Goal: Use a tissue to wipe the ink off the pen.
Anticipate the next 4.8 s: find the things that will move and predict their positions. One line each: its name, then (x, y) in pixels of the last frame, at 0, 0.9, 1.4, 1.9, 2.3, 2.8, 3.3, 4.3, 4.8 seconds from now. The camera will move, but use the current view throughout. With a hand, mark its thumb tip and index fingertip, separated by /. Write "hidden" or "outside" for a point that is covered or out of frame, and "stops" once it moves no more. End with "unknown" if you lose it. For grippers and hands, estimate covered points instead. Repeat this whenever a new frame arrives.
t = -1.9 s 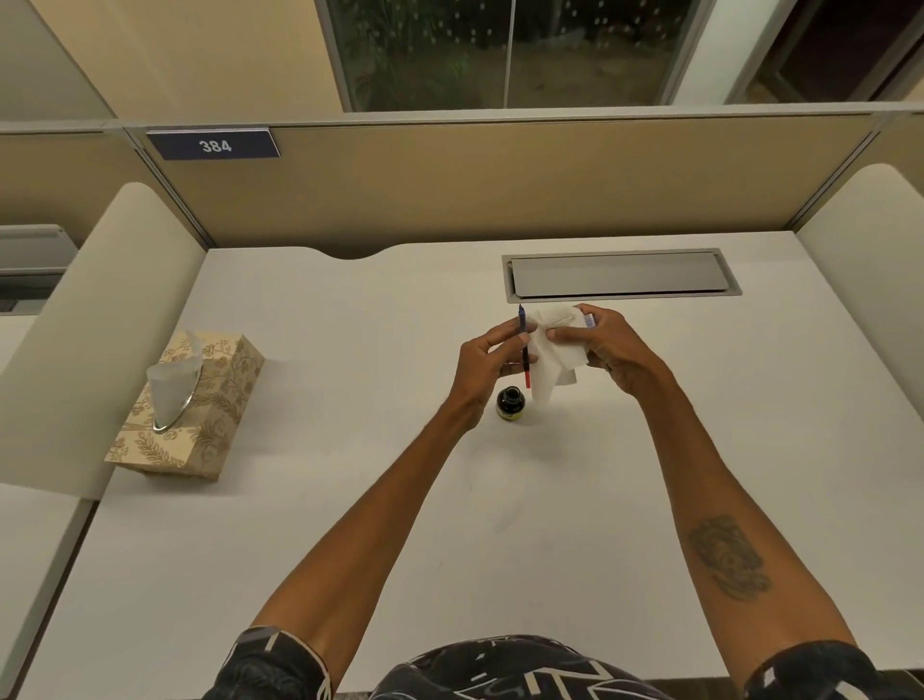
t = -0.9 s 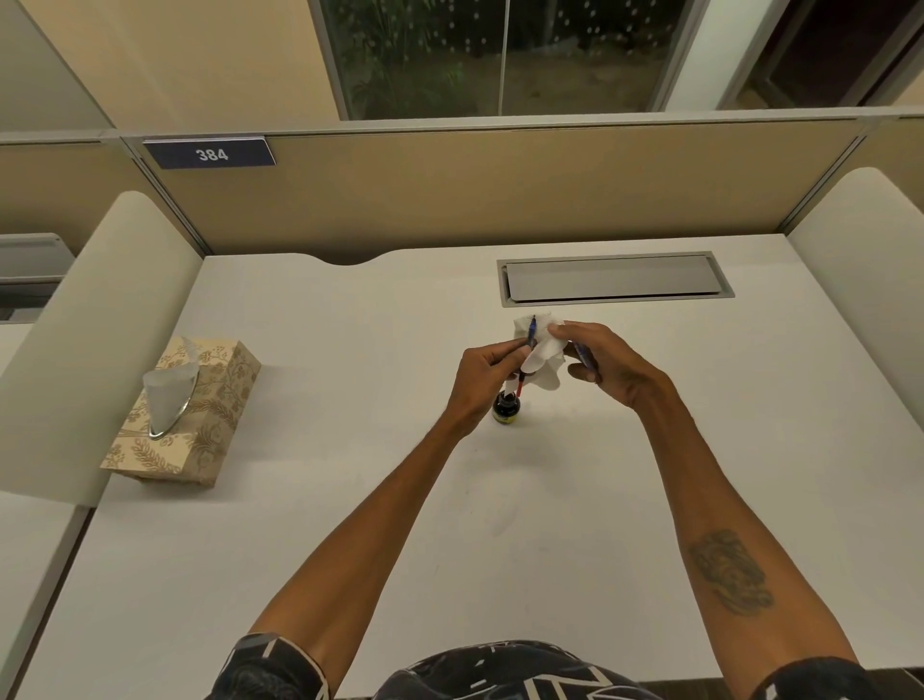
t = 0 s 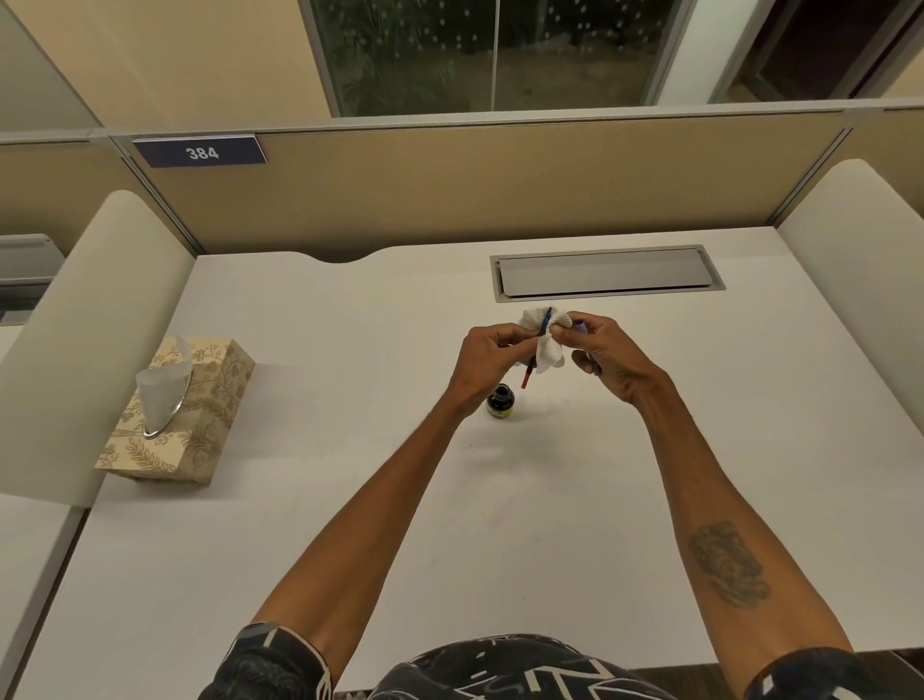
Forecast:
silver-blue pen barrel: (586, 343) (591, 338) (591, 337) (591, 334) (583, 339) (590, 328) stops
left hand: (541, 342)/(542, 340) (548, 336)/(546, 339) (543, 330)/(552, 329) (540, 337)/(542, 335) (534, 338)/(532, 339) (530, 333)/(525, 332) (533, 328)/(527, 329) (532, 331)/(534, 334) (538, 327)/(538, 331)

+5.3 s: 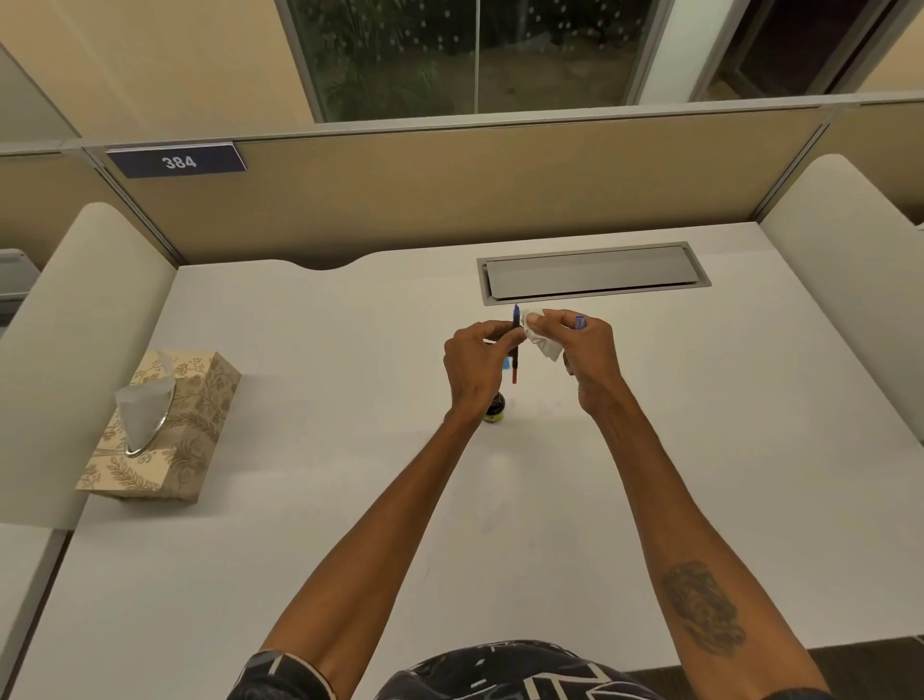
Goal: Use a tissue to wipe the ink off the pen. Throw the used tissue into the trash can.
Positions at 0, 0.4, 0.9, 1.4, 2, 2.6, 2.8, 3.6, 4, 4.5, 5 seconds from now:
white tissue: (544, 341) (544, 322) (506, 360) (486, 358) (477, 367) (493, 381) stops
blue fountain pen: (515, 343) (531, 335) (527, 316) (497, 311) (487, 319) (505, 324) stops
silver-blue pen barrel: (580, 325) (595, 330) (551, 397) (541, 388) (536, 373) (526, 343) (524, 338) (523, 339) (533, 349) (520, 339) (523, 342)
left hand: (522, 328)/(512, 326) (521, 318)/(520, 311) (527, 304)/(532, 299) (487, 306)/(495, 301) (476, 314)/(482, 305) (500, 324)/(508, 319) (502, 323)/(510, 319) (492, 326)/(503, 322) stops
right hand: (535, 314)/(538, 318) (551, 311)/(548, 313) (507, 352)/(508, 355) (524, 373)/(513, 359) (524, 367)/(523, 354) (529, 348)/(524, 333) (535, 348)/(532, 334) (540, 340)/(529, 346) (536, 335)/(522, 347) (527, 340)/(522, 351) (523, 344)/(521, 350)

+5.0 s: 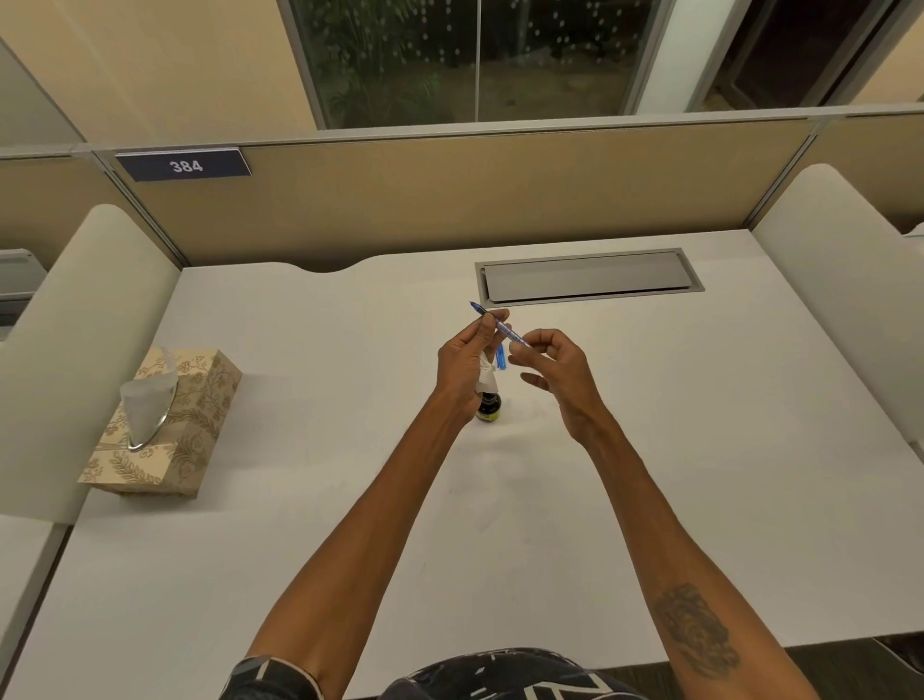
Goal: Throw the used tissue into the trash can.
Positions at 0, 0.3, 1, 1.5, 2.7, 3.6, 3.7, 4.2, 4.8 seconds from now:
white tissue: (488, 378) (492, 378) (494, 376) (491, 380) (469, 388) (482, 393) (487, 389) (485, 377) (489, 385)
blue fountain pen: (498, 323) (508, 325) (510, 326) (511, 334) (516, 405) stops
silver-blue pen barrel: (517, 339) (530, 348) (523, 340) (524, 360) (519, 427) stops
left hand: (488, 323)/(502, 320) (499, 324)/(512, 320) (500, 325)/(516, 323) (498, 325)/(516, 327) (474, 349)/(473, 333) (491, 350)/(490, 331) (494, 341)/(495, 323) (470, 321)/(488, 307) (457, 329)/(503, 323)
right hand: (517, 341)/(516, 348) (540, 329)/(516, 356) (534, 331)/(518, 357) (523, 342)/(512, 347) (514, 411)/(517, 416) (529, 374)/(526, 380) (514, 366)/(509, 369) (489, 381)/(492, 358) (493, 383)/(494, 371)

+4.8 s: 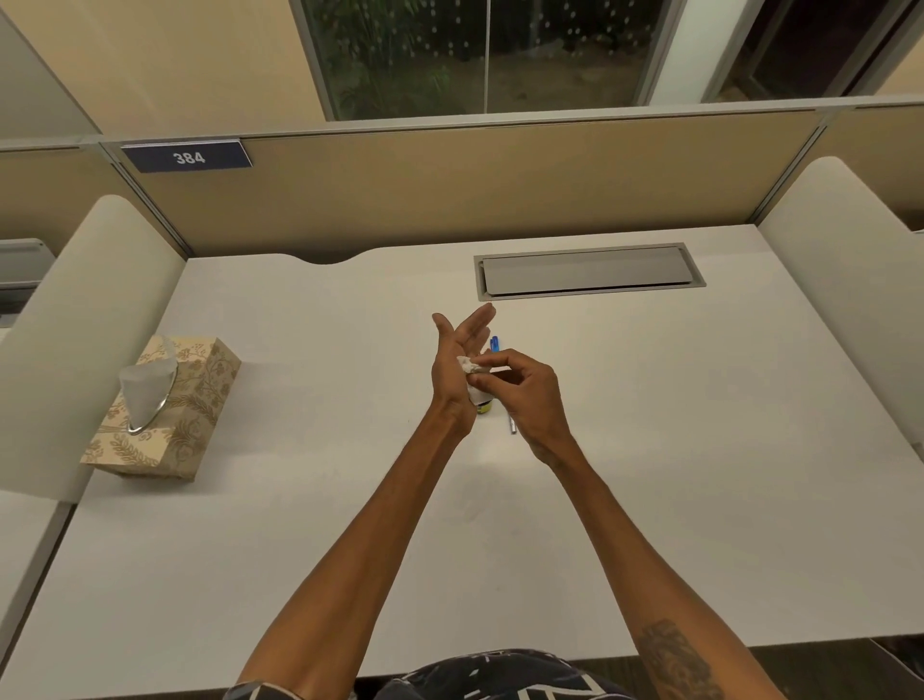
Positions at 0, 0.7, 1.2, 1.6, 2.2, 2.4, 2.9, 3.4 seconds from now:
white tissue: (474, 375) (507, 340) (508, 349) (510, 365) (444, 417) (390, 456) (220, 633) outside
left hand: (444, 319)/(491, 314) (508, 346)/(501, 326) (503, 350)/(500, 338) (501, 372)/(499, 358) (430, 418)/(426, 420) (374, 455)/(385, 462) (153, 634)/(200, 630) outside
right hand: (477, 373)/(479, 361) (517, 341)/(511, 332) (513, 359)/(514, 338) (516, 367)/(514, 353) (425, 429)/(429, 405) (383, 459)/(384, 444) (210, 640)/(226, 614) outside

